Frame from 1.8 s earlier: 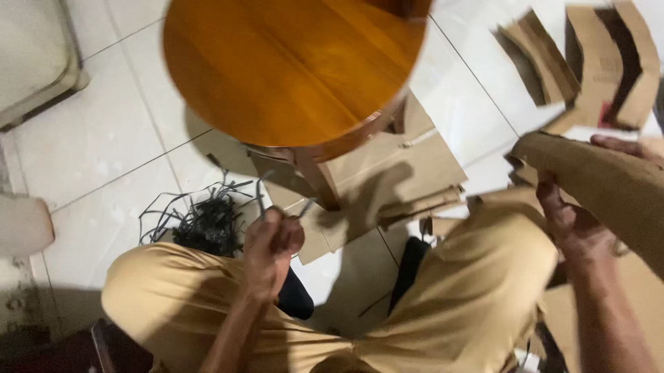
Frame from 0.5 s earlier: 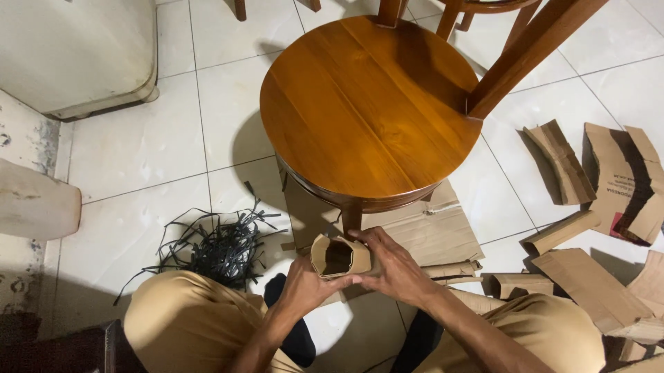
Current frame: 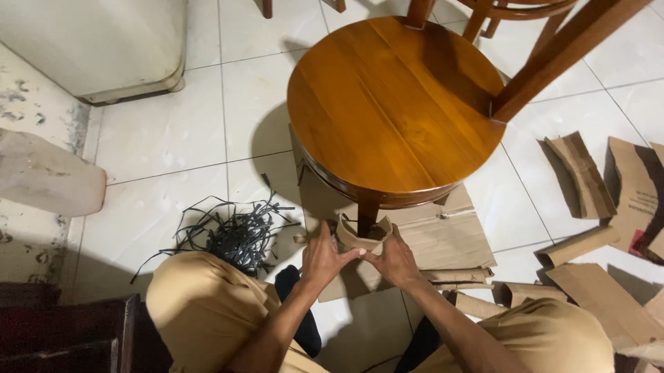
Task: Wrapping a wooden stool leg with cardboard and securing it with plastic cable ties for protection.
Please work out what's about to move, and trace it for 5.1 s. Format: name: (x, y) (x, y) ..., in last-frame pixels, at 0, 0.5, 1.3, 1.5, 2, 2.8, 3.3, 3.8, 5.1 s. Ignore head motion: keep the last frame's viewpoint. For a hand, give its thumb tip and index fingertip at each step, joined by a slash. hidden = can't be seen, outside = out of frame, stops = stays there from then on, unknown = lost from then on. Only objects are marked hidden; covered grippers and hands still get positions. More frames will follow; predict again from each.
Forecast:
rolled brown cardboard sleeve: (362, 243) (355, 228) (359, 225) stops
left hand: (361, 250)/(331, 229) (357, 239)/(331, 229) (318, 216)/(324, 215) (328, 208)/(329, 201) (378, 229)/(359, 203) (376, 228)/(365, 227) (376, 227)/(365, 213) (375, 230)/(367, 226) (375, 227)/(365, 212)
right hand: (361, 253)/(375, 230) (361, 240)/(382, 215) (359, 231)/(372, 219) (362, 235)/(375, 224) (373, 241)/(379, 213) (354, 236)/(360, 215) (357, 234)/(362, 222) (353, 234)/(359, 217) (360, 229)/(357, 218)

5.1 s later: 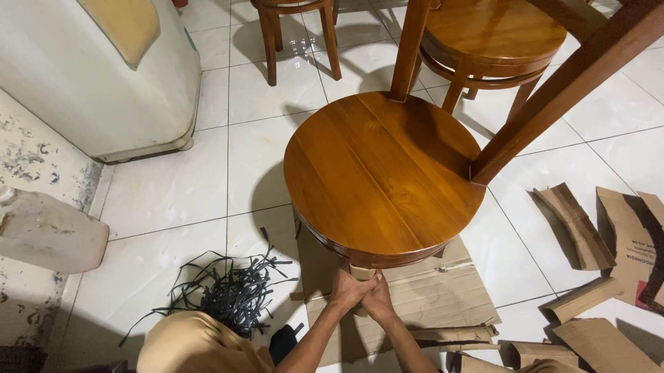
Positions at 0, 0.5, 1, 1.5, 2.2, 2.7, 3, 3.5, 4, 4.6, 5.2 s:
left hand: (377, 278)/(366, 262) (377, 277)/(365, 267) (378, 277)/(367, 267) (377, 277)/(364, 267) (376, 277)/(368, 269) (378, 277)/(361, 261) (377, 278)/(367, 273) (377, 277)/(366, 279) (377, 277)/(366, 268) (377, 277)/(369, 269) (376, 271)/(359, 270)

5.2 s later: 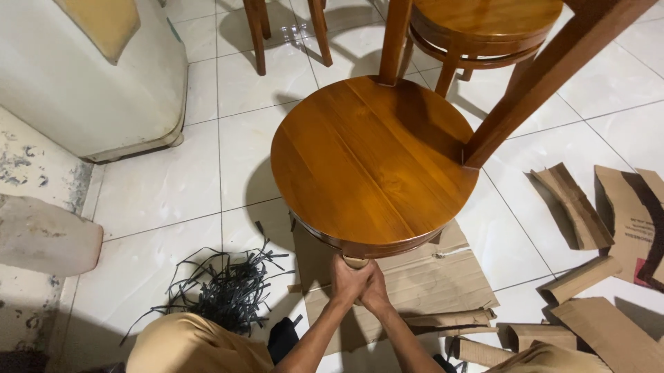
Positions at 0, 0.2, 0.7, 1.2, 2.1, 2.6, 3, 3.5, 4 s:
left hand: (372, 262)/(355, 262) (370, 261)/(361, 265) (371, 260)/(361, 270) (369, 260)/(363, 265) (371, 264)/(363, 252) (371, 267)/(364, 255) (373, 265)/(359, 249) (371, 260)/(342, 244) (369, 264)/(342, 248)
right hand: (348, 275)/(355, 255) (349, 276)/(355, 256) (343, 288)/(348, 268) (352, 278)/(356, 258) (377, 241)/(371, 236) (375, 246)/(373, 237) (377, 250)/(378, 243) (379, 254)/(376, 252) (378, 259)/(375, 259)

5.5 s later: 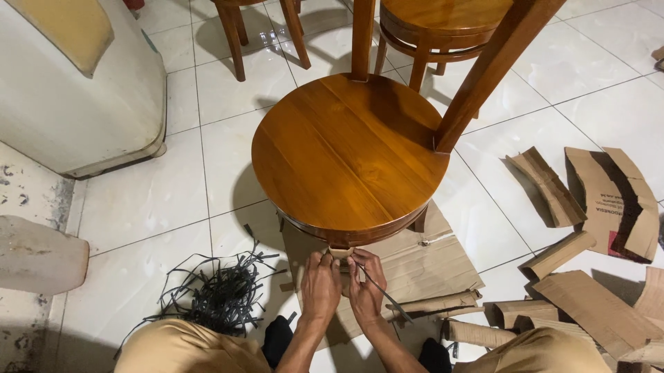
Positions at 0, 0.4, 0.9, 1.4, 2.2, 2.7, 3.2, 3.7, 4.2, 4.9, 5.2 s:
black plastic tie: (368, 276) (370, 277) (371, 276) (361, 273) (355, 269) (355, 262) (340, 265) (331, 273) (340, 270) stops
left hand: (335, 264)/(332, 262) (329, 265)/(327, 265) (331, 272)/(332, 270) (333, 276)/(333, 275) (341, 290)/(342, 287) (338, 301)/(339, 301) (344, 304)/(344, 303) (352, 304)/(353, 300) (336, 272)/(347, 263) (341, 260)/(345, 272) (338, 260)/(338, 266)
right hand: (349, 261)/(353, 256) (349, 266)/(351, 258) (354, 264)/(354, 254) (352, 265)/(350, 257) (354, 265)/(349, 256) (360, 262)/(360, 256) (345, 269)/(344, 260) (334, 288)/(331, 263) (344, 270)/(335, 268) (349, 263)/(342, 262) (343, 265)/(338, 265)

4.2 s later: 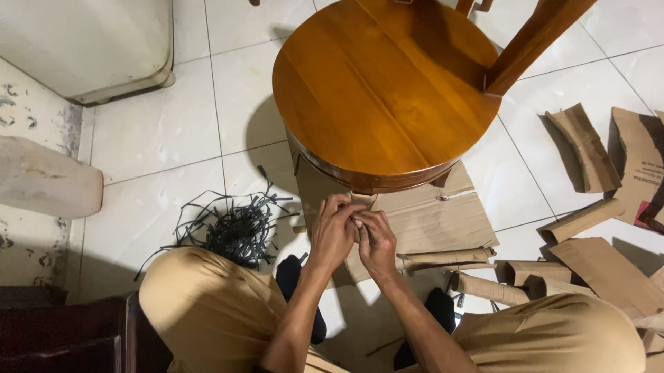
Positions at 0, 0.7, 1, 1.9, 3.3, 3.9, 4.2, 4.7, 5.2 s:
black plastic tie: (355, 219) (359, 213) (355, 216) (363, 200) (366, 203) (373, 200) (371, 208) (370, 203) (370, 200)
left hand: (350, 221)/(362, 212) (356, 209)/(358, 222) (352, 209)/(352, 215) (331, 199)/(333, 202) (363, 204)/(364, 207) (365, 203)/(365, 202) (365, 202)/(363, 200) stops
right hand: (359, 219)/(350, 216) (364, 213)/(357, 211) (359, 214)/(353, 213) (394, 187)/(390, 184) (376, 197)/(373, 199) (369, 208)/(363, 217) (368, 209)/(366, 216) (372, 199)/(368, 206) (372, 201)/(368, 202)

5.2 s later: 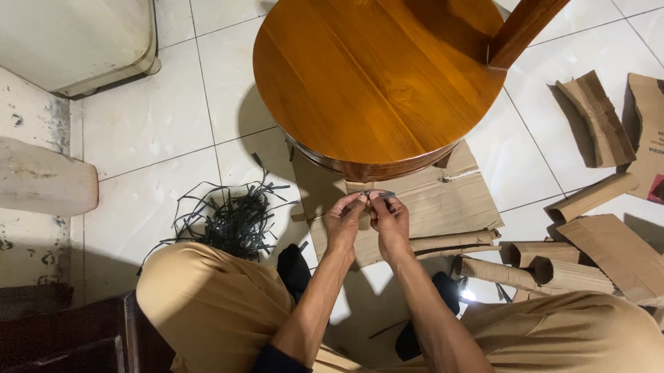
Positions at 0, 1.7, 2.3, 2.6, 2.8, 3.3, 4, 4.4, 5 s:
black plastic tie: hidden hidden hidden hidden hidden hidden (265, 274) (269, 257) (359, 261)
right hand: (374, 196)/(370, 198) (388, 186)/(378, 192) (384, 225)/(379, 224) (377, 231)/(374, 230) (368, 229)/(364, 228) (331, 236)/(327, 237) (338, 236)/(335, 237) (339, 237)/(335, 239) (372, 225)/(368, 229)

